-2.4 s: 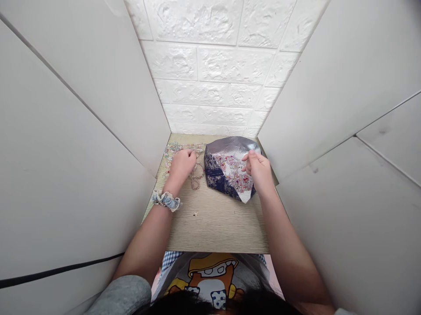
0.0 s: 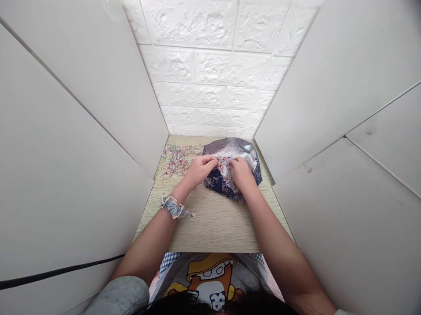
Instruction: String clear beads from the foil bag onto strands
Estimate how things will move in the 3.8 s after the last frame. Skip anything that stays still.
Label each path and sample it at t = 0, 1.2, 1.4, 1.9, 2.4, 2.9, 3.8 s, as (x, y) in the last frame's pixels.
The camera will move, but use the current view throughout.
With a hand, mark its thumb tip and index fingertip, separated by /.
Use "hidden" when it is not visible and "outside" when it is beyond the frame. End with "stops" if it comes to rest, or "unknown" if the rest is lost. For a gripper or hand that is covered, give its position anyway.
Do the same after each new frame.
left hand: (217, 162)/(219, 168) (220, 163)/(221, 170) (221, 163)/(222, 170) (221, 164)/(222, 171) (221, 165)/(220, 173) (222, 165)/(218, 177) (220, 164)/(221, 169)
right hand: (233, 166)/(227, 165) (224, 163)/(224, 162) (224, 163)/(224, 162) (224, 163)/(224, 162) (223, 164)/(223, 163) (221, 166)/(221, 166) (233, 158)/(233, 159)

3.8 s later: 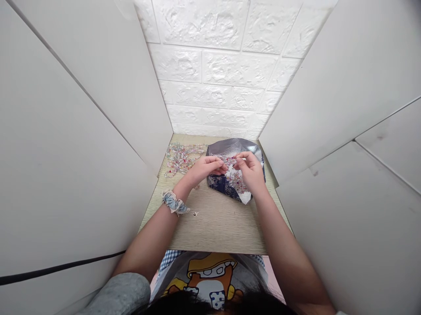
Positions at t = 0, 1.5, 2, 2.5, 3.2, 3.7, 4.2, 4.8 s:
thin clear beading string: (229, 159) (227, 162) (221, 162) stops
right hand: (238, 159)/(238, 160) (225, 167)/(223, 168) (232, 167)/(229, 168) (230, 170)/(229, 173) (228, 161)/(227, 162) stops

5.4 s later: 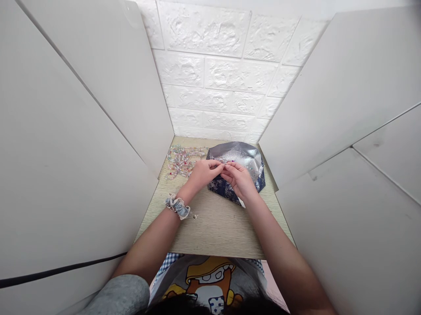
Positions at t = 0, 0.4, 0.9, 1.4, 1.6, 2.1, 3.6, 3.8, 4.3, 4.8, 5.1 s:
thin clear beading string: (223, 165) (224, 165) (236, 160) (233, 156) (233, 156) (232, 156) (221, 159) (221, 160) (222, 161) (226, 166) (226, 167)
left hand: (224, 166)/(225, 169) (227, 165)/(226, 175) (218, 168)/(218, 174) (200, 155)/(200, 163) (196, 155)/(196, 160) (197, 156)/(201, 159) (223, 160)/(223, 164) (224, 160)/(223, 165) (225, 161)/(224, 166) (229, 168)/(227, 173) (229, 168)/(229, 173)
right hand: (226, 166)/(227, 166) (227, 168)/(228, 169) (262, 157)/(263, 158) (260, 160)/(256, 160) (259, 161)/(255, 160) (258, 160)/(254, 160) (237, 171)/(234, 172) (234, 177)/(232, 178) (231, 172)/(228, 174) (234, 165)/(231, 165) (233, 165)/(231, 165)

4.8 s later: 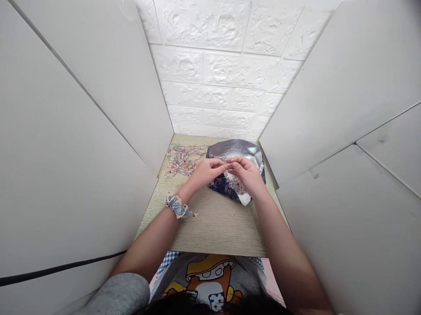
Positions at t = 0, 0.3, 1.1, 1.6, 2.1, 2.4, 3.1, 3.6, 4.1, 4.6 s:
right hand: (233, 163)/(231, 163) (233, 163)/(230, 163) (233, 164)/(230, 164) (233, 164)/(231, 163) (232, 164)/(230, 164) (232, 164)/(230, 164) (230, 165)/(229, 165) (227, 169)/(229, 171) (229, 168)/(225, 168) (239, 161)/(236, 163)

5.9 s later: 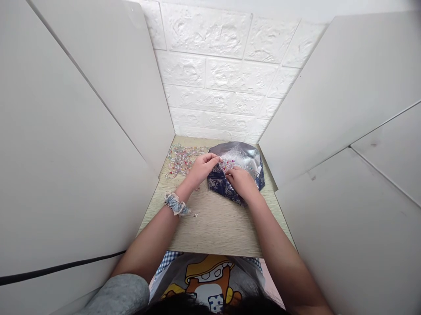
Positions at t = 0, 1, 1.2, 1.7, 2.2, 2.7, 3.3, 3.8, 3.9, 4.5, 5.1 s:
thin clear beading string: (220, 159) (224, 165) (224, 164) (223, 164) (225, 164) (226, 165) (222, 162) (222, 163) (223, 166) (226, 168) (226, 169)
left hand: (220, 158)/(221, 163) (226, 165)/(225, 171) (226, 165)/(225, 171) (224, 166)/(223, 171) (227, 164)/(223, 174) (227, 167)/(228, 171) (225, 162)/(223, 167) (225, 164)/(223, 169) (227, 166)/(224, 172) (229, 169)/(227, 174) (229, 170)/(226, 175)
right hand: (228, 176)/(226, 178) (232, 162)/(230, 163) (231, 163)/(230, 163) (229, 163)/(229, 163) (227, 167)/(227, 167) (228, 168)/(227, 169) (239, 175)/(234, 178) (237, 177)/(234, 181) (234, 174)/(231, 177) (230, 166)/(230, 167) (231, 165)/(231, 167)

